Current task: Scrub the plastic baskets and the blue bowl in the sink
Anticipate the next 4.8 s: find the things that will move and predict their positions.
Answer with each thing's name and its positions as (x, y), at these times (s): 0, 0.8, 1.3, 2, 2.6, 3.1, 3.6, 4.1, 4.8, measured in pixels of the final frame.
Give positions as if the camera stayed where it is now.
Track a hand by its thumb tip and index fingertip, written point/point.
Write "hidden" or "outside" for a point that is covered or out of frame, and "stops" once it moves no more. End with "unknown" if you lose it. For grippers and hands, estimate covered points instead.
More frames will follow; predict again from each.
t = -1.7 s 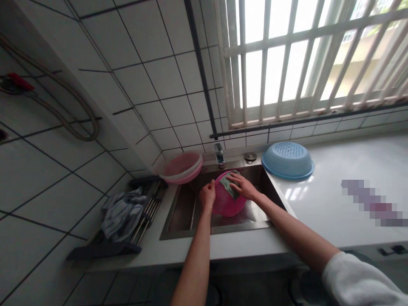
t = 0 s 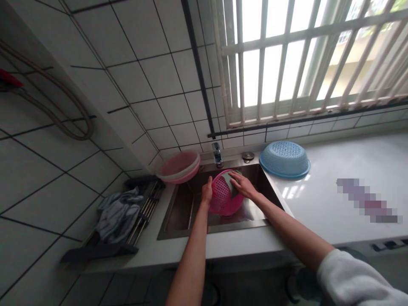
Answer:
left hand: (211, 176)/(215, 189) (208, 181)/(210, 178) (210, 178)/(213, 187) (211, 178)/(214, 187) (214, 179)/(216, 187) stops
right hand: (230, 181)/(226, 173) (227, 185)/(223, 176) (223, 191)/(216, 183) (231, 180)/(227, 173) (229, 183)/(224, 176) (216, 203)/(209, 199) (218, 199)/(209, 195) (220, 195)/(212, 191) (225, 189)/(219, 182)

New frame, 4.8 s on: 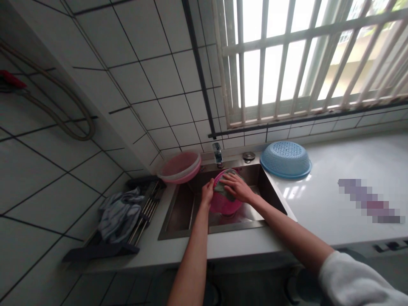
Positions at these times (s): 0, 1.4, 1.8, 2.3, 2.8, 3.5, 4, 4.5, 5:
green dishcloth: (224, 186) (224, 188) (232, 183) (232, 183) (227, 183) (229, 183) (234, 186) (229, 187) (229, 187)
right hand: (225, 189)/(219, 182) (226, 189)/(220, 181) (220, 198)/(212, 191) (219, 198)/(212, 192) (228, 183)/(226, 174) (229, 181)/(225, 175) (232, 178)/(228, 173) (227, 183)/(223, 176) (229, 183)/(225, 176)

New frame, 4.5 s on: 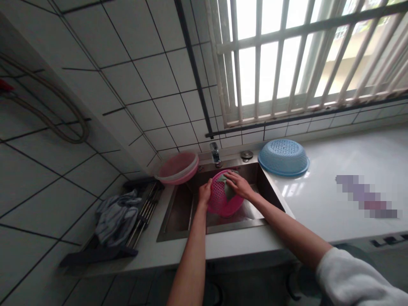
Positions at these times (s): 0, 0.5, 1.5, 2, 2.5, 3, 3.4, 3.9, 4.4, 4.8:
pink perforated plastic basket: (226, 193) (226, 191) (224, 191) (225, 191) (221, 188) (220, 189) (220, 189) (220, 187) (220, 186) (225, 191)
green dishcloth: (228, 187) (228, 186) (227, 181) (232, 181) (221, 177) (224, 175) (222, 181) (218, 185) (220, 182) (243, 171)
left hand: (213, 178)/(215, 186) (214, 178)/(217, 186) (210, 177)/(211, 187) (205, 177)/(210, 187) (198, 181)/(205, 188) (198, 182)/(205, 187) unknown
right hand: (225, 183)/(221, 176) (227, 183)/(223, 176) (228, 180)/(224, 175) (234, 173)/(229, 169) (222, 185)/(215, 177) (222, 185)/(217, 175) (215, 198)/(206, 188) (214, 201)/(203, 195) (217, 196)/(204, 191) (243, 171)/(239, 167)

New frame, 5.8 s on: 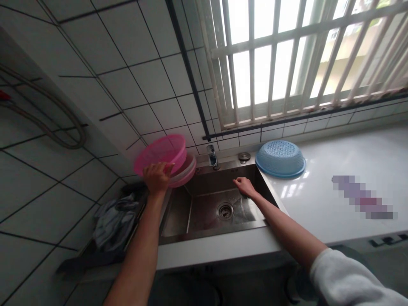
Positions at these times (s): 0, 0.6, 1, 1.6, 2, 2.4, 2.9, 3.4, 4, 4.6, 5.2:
pink perforated plastic basket: (161, 156) (172, 166) stops
green dishcloth: hidden hidden hidden (283, 160) (317, 154) (275, 170) hidden hidden hidden (234, 182) (240, 183)
blue perforated plastic basket: (280, 156) (280, 156) (279, 157) (289, 150) (325, 94) (237, 167) (225, 187) (222, 189) (223, 192) (218, 196) (221, 197)
left hand: (173, 165)/(168, 169) (213, 187)/(215, 184) (211, 189)/(214, 190) (213, 190)/(215, 190) (213, 188)/(214, 187) (187, 185)/(198, 183) (200, 181)/(206, 184) (202, 170)/(198, 161) (211, 149)/(213, 146) (211, 190)/(208, 182) (210, 194)/(209, 186)
right hand: (234, 181)/(234, 186) (241, 189)/(238, 185) (266, 172)/(265, 171) (280, 156)/(284, 155) (316, 144)/(322, 143) (265, 166)/(272, 172) (240, 173)/(243, 173) (237, 176)/(239, 175) (235, 176)/(237, 175) (230, 182)/(232, 181) (239, 187)/(237, 185)

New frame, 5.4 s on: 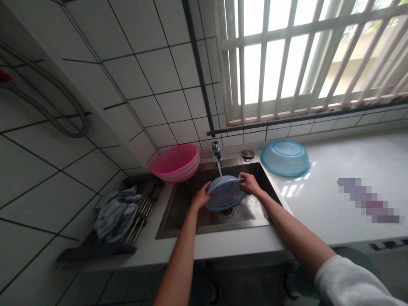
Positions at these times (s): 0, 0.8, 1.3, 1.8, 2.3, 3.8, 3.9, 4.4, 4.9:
green dishcloth: (242, 179) (244, 177) (244, 176) (240, 177) (239, 178) (230, 190) (232, 181) (245, 176) (252, 171)
left hand: (214, 192)/(212, 181) (217, 193)/(213, 181) (216, 194)/(214, 182) (212, 173)/(209, 166) (223, 155)/(221, 145) (215, 188)/(216, 185) (214, 188)/(215, 185) (211, 188)/(212, 185) (203, 186)/(204, 183)
right hand: (241, 183)/(239, 181) (243, 179)/(241, 177) (244, 178)/(242, 176) (238, 180)/(237, 178) (234, 180)/(236, 178) (228, 192)/(232, 190) (232, 180)/(232, 180) (246, 165)/(246, 171) (249, 167)/(247, 160)

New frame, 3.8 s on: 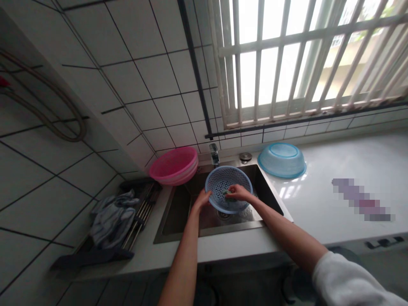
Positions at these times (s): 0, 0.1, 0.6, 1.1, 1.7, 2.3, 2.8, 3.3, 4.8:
green dishcloth: (229, 193) (230, 183) (243, 178) (250, 173) (250, 175) hidden hidden (235, 193) hidden
blue perforated plastic basket: (228, 189) (227, 189) (225, 190) (220, 189) (215, 192) (214, 193) (218, 193) (234, 196) (238, 193)
left hand: (213, 191)/(214, 188) (213, 191)/(214, 188) (210, 191)/(211, 187) (202, 189)/(203, 185) (198, 189)/(197, 185) (198, 190)/(196, 186) (202, 191)/(201, 185) (218, 197)/(219, 191) (221, 195)/(223, 190)
right hand: (227, 195)/(231, 192) (230, 182)/(231, 182) (245, 167)/(244, 174) (247, 169)/(245, 163) (249, 162)/(251, 172) (248, 162)/(253, 173) (246, 164)/(249, 173) (231, 187)/(235, 193) unknown

